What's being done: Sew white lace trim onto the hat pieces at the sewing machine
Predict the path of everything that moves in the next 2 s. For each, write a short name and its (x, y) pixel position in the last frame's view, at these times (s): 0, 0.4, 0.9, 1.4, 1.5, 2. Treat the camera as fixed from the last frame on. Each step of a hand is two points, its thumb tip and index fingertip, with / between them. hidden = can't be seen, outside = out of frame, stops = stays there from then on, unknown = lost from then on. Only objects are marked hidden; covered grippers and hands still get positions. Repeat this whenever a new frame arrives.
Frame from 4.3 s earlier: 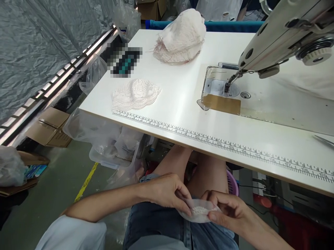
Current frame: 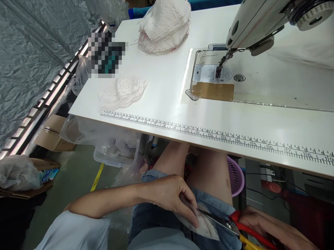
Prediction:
sewn lace and mesh piece: (201, 224) (200, 221) (175, 156) (143, 73) (146, 44) (167, 34)

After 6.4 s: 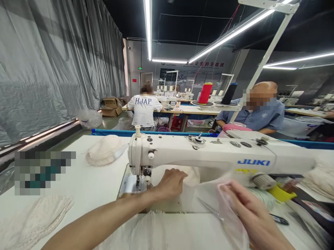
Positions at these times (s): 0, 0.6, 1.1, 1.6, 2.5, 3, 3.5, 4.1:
sheer white mesh piece: (219, 208) outside outside outside outside (167, 217) (181, 203) hidden
right hand: (220, 190)/(216, 196) outside outside outside unknown

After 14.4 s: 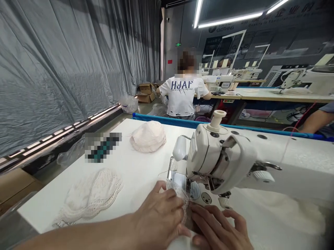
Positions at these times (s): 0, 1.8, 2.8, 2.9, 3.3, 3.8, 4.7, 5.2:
white lace piece: (178, 198) (176, 187) (177, 179) (177, 179) (177, 176) (173, 225) (185, 239) (186, 229)
sheer white mesh piece: (159, 187) (155, 185) (158, 181) (158, 182) (158, 175) (189, 241) outside (179, 244)
left hand: (194, 235)/(181, 221) (197, 234)/(192, 204) (201, 229)/(187, 209) (201, 229)/(188, 206) (197, 218)/(187, 198) unknown

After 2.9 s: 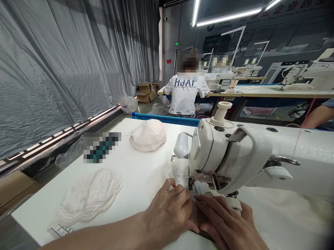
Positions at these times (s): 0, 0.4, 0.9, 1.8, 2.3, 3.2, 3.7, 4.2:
white lace piece: (180, 178) (179, 174) (177, 226) (190, 241) (191, 230) (194, 200) (191, 196) (189, 194)
sheer white mesh piece: (159, 181) (160, 173) (194, 243) outside (183, 247) (205, 197) (204, 194) (202, 194)
left hand: (207, 230)/(191, 206) (202, 219)/(191, 197) unknown
right hand: (202, 220)/(196, 201) (204, 218)/(197, 202) (202, 218)/(197, 203) (209, 216)/(201, 211) (199, 234)/(195, 218) (213, 213)/(200, 216) (209, 219)/(197, 217) (212, 226)/(193, 219)

